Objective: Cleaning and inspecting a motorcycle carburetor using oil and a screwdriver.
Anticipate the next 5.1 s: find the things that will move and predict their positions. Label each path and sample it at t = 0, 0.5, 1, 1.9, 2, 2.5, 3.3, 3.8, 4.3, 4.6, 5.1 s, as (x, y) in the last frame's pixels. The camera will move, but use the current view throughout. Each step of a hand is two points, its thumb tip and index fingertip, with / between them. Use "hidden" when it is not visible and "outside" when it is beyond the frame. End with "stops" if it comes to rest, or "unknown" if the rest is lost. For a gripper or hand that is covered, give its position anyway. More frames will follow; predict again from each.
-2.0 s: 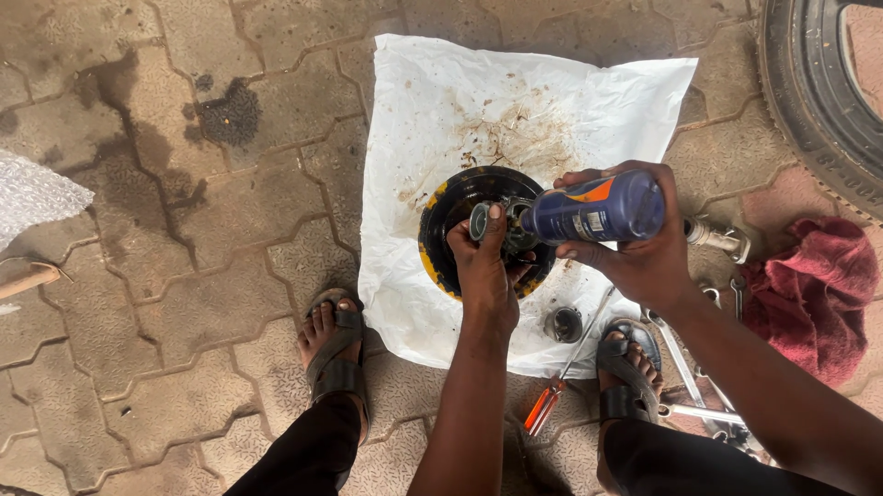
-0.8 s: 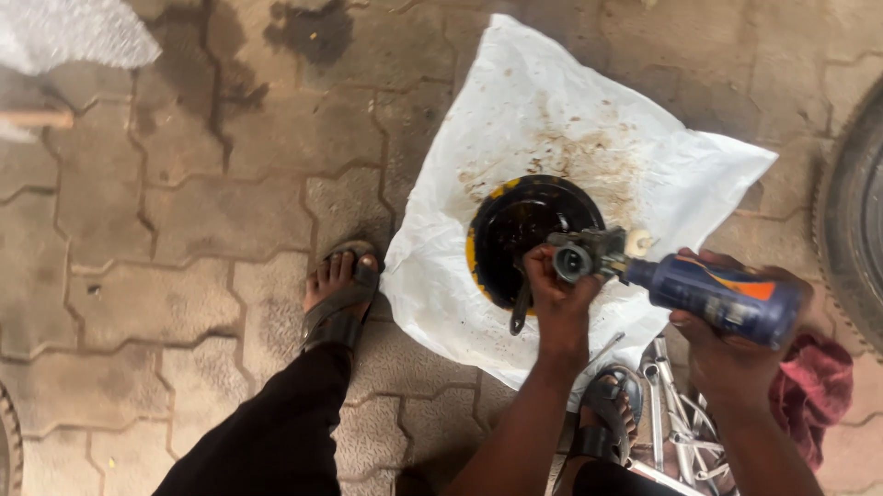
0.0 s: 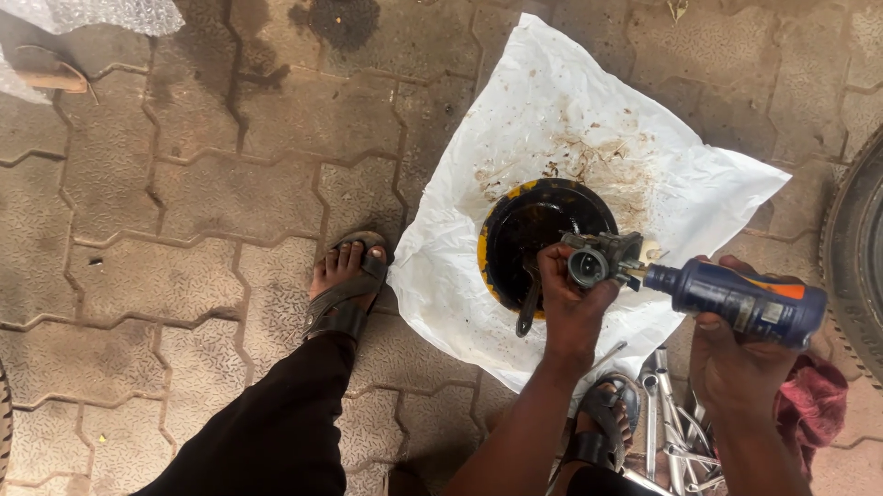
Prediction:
grey metal carburetor body: (603, 260) (599, 259) (596, 257) (601, 256) (601, 256) (602, 253) (590, 249) (585, 250) (597, 252) (591, 258) (608, 271)
blue oil bottle with nozzle: (741, 299) (755, 284) (729, 294) (714, 291) (723, 286) (708, 296) (732, 280) (783, 275) (755, 275) (791, 273) (823, 271)
left hand: (611, 285)/(578, 251) (610, 280)/(576, 247) (600, 283)/(584, 243) (608, 283)/(591, 242) (608, 283)/(591, 242) (608, 281)/(592, 238) (573, 255)/(569, 229) (569, 241)/(572, 232) (585, 237)/(583, 236) (578, 249)/(578, 231) (591, 267)/(598, 240)
right hand: (706, 317)/(758, 286) (750, 293)/(766, 269) (679, 310)/(774, 267) (664, 310)/(747, 264) (670, 307)/(755, 264) (655, 316)/(742, 268) (783, 280)/(732, 265) (765, 291)/(814, 251) (721, 292)/(786, 260) (819, 279)/(787, 259) (821, 289)/(845, 249)

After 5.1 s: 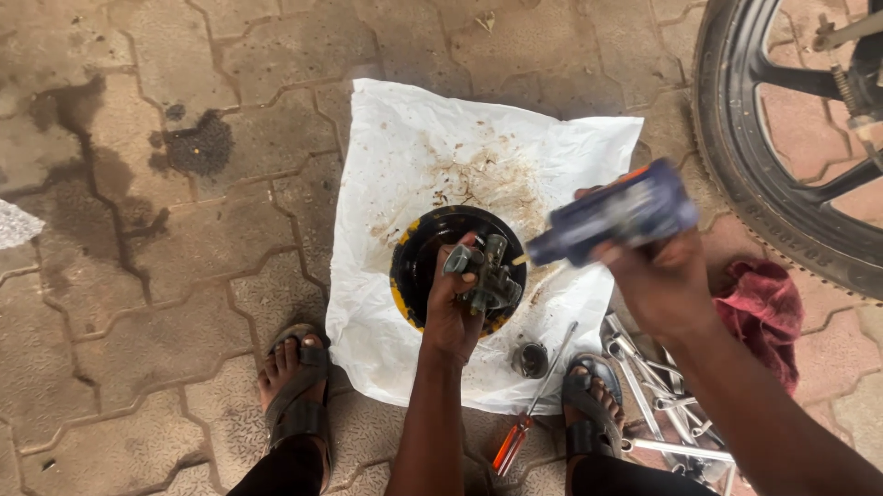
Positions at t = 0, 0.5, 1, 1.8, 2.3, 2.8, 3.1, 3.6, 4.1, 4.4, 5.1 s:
grey metal carburetor body: (487, 274) (492, 276) (481, 283) (473, 277) (464, 277) (459, 275) (507, 297) (454, 277) (447, 281) (437, 303) (364, 179)
blue oil bottle with nozzle: (615, 218) (617, 232) (633, 236) (626, 241) (636, 225) (626, 239) (626, 305) (643, 271) (663, 259) (658, 268) (626, 246)
left hand: (469, 278)/(470, 250) (480, 278)/(471, 254) (445, 257)/(464, 258) (429, 256)/(501, 247) (403, 260)/(484, 251) (404, 261)/(474, 267) (467, 269)/(485, 264) (411, 257)/(462, 259) (405, 258)/(444, 261) (395, 264)/(445, 271) (313, 156)/(311, 166)
right hand: (615, 235)/(627, 191) (579, 270)/(625, 202) (608, 266)/(645, 208) (601, 282)/(649, 210) (611, 255)/(637, 220) (594, 270)/(623, 228) (601, 208)/(574, 218) (666, 241)/(621, 251) (672, 229)/(627, 241) (667, 233)/(620, 245) (595, 251)/(612, 219)

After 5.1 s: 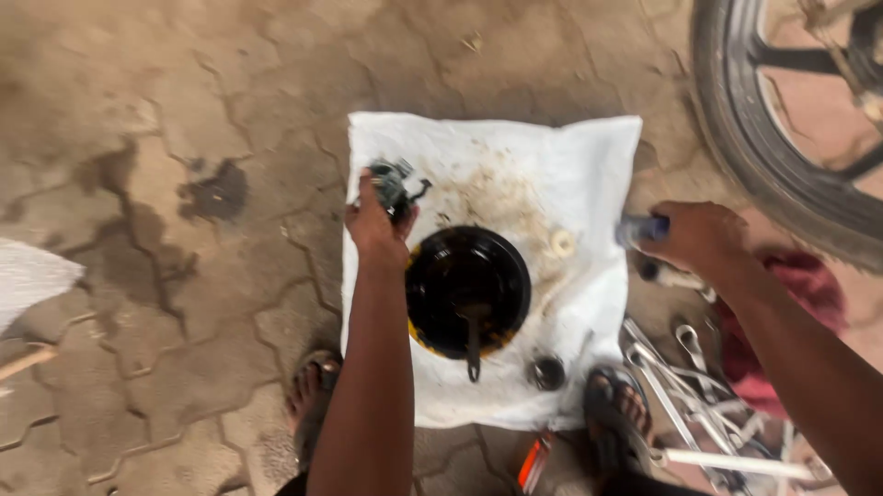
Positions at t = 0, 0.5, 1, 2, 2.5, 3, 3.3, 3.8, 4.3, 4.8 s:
grey metal carburetor body: (393, 187) (409, 204) (409, 230) stops
blue oil bottle with nozzle: (643, 229) (645, 239) (686, 245) stops
small round metal float bowl: (546, 372) (546, 372) (562, 380) (447, 314) (469, 322) (487, 292) (489, 296) (489, 305) (482, 298) (494, 300)
black-handled cleaning brush: (473, 339) (473, 339) (473, 339) (502, 350) (517, 356) (528, 281) (528, 288) (529, 299) (528, 331) hidden
left hand: (352, 172)/(355, 183) (398, 196)/(381, 211) (396, 239)/(373, 234) (426, 296)/(441, 282) (462, 287)/(479, 283) (473, 271)/(490, 274) (474, 273)/(493, 286) (475, 274)/(484, 257) (464, 270)/(478, 253) (473, 263)/(481, 246)
right hand: (630, 244)/(648, 211) (625, 268)/(632, 232) (558, 400)/(537, 357) (504, 314)/(499, 311) (502, 336)/(485, 336) (512, 303)/(503, 300) (510, 322)/(503, 315) (512, 306)/(507, 299) stops

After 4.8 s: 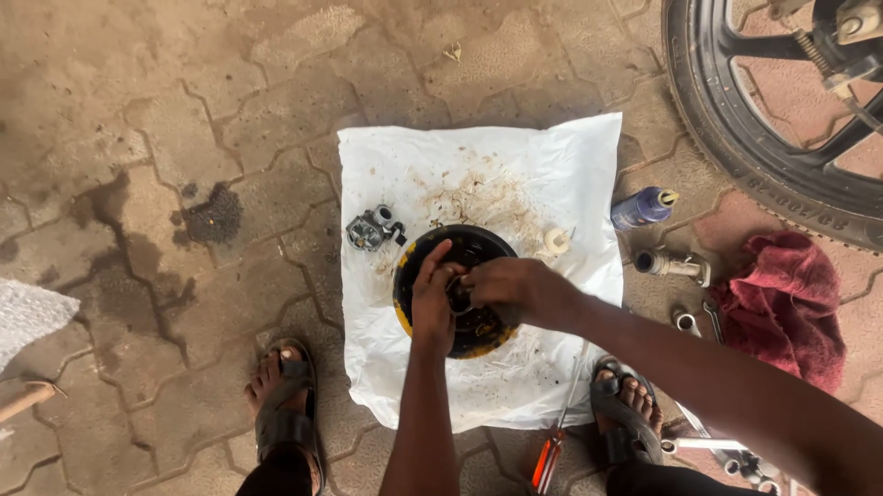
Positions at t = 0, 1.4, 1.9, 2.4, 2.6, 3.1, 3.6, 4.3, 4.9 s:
black-handled cleaning brush: hidden hidden hidden (492, 277) (499, 273) (487, 337) (489, 284) (488, 313) (487, 336)
left hand: (439, 262)/(447, 244) (441, 268)/(461, 269) (457, 279)/(474, 282) (437, 278)/(449, 260) (421, 278)/(434, 254) (437, 271)/(445, 255) (443, 283)/(455, 281) (432, 283)/(447, 274) (443, 289)/(465, 280)
right hand: (481, 303)/(474, 299) (486, 301)/(481, 294) (479, 311)/(473, 305) (473, 299)/(476, 291) (482, 292)/(483, 283) (476, 316)/(461, 306) (474, 308)/(468, 298) (478, 309)/(466, 302) (475, 327)/(463, 326)

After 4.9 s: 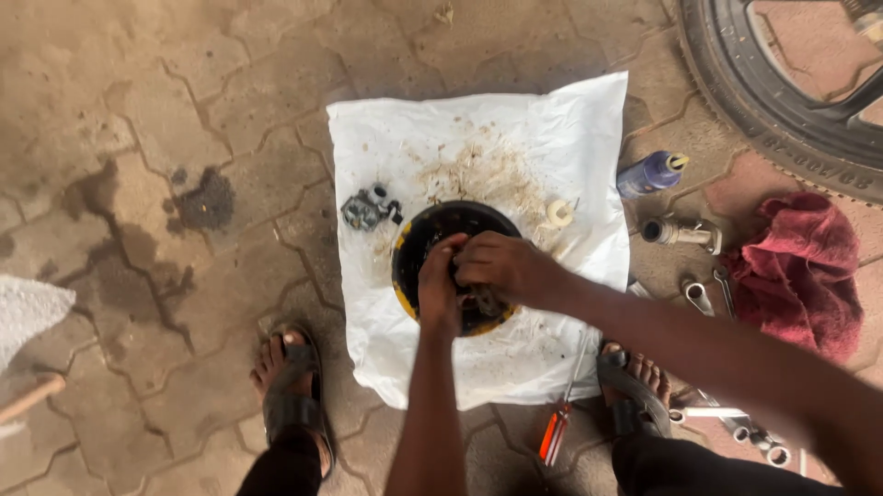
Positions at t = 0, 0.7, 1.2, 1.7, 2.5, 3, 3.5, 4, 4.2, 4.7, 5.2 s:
blue oil bottle with nozzle: (650, 174) (650, 174) (650, 174) (650, 174) (650, 174) (650, 174) (650, 174) (650, 174) (650, 174) (644, 178) (636, 154)
small round metal float bowl: (457, 271) (458, 269) (437, 254) (454, 268) (449, 262) (460, 255) (453, 251) (432, 260) (436, 261) (464, 263) (461, 265)
black-handled cleaning brush: (486, 298) (480, 263) (477, 240) (505, 234) (492, 241) (500, 234) (501, 229) (495, 314) (506, 307) stops
left hand: (440, 252)/(462, 242) (431, 251)/(431, 229) (420, 244)/(443, 247) (442, 246)/(439, 234) (431, 239)/(447, 228) (438, 231)/(464, 243) (437, 229)/(449, 230) (394, 242)/(412, 241) (412, 254)/(421, 240) (446, 259)/(457, 242) (456, 244)/(458, 234)
right hand: (473, 289)/(460, 288) (479, 271)/(475, 263) (464, 269)/(453, 264) (470, 266)/(475, 259) (469, 272)/(468, 265) (472, 264)/(473, 255) (468, 261)/(476, 253) (502, 302)/(483, 297) (515, 278)/(498, 274) (653, 200)/(669, 178) (653, 157)/(631, 163)

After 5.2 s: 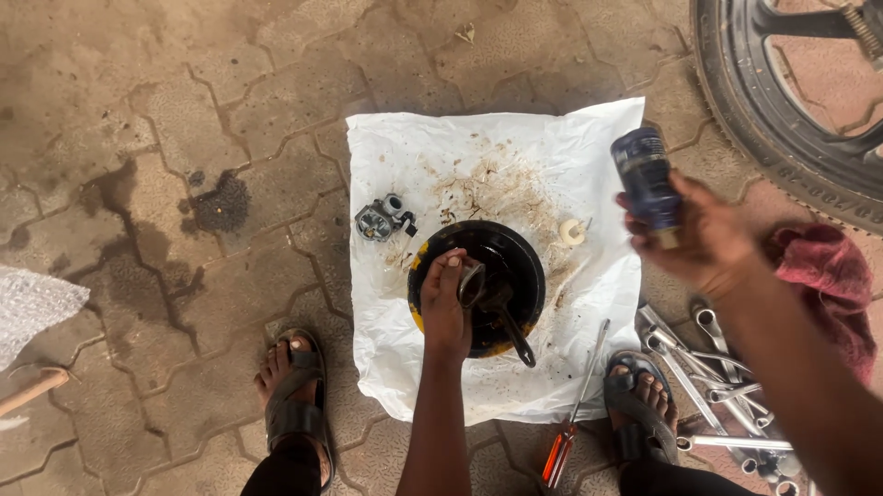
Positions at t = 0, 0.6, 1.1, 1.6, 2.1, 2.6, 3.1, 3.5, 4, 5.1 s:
blue oil bottle with nozzle: (647, 179) (586, 241) (597, 216) (571, 238) (585, 214) (600, 208) (593, 215) (594, 216) (599, 207) (574, 231)
left hand: (465, 262)/(467, 252) (448, 262)/(470, 258) (480, 264)/(471, 241) (442, 264)/(475, 260) (446, 252)/(470, 258) (481, 277)/(469, 245) (499, 280)/(484, 272) (447, 273)/(464, 263) (444, 265)/(475, 264) (433, 269)/(475, 270)
right hand: (663, 181)/(641, 187) (534, 288)/(556, 237) (581, 223)/(578, 211) (543, 269)/(549, 226) (559, 241)/(562, 207) (597, 207)/(580, 206) (563, 247)/(571, 216) (581, 232)/(585, 214) (566, 240)/(574, 214) (549, 275)/(563, 229)

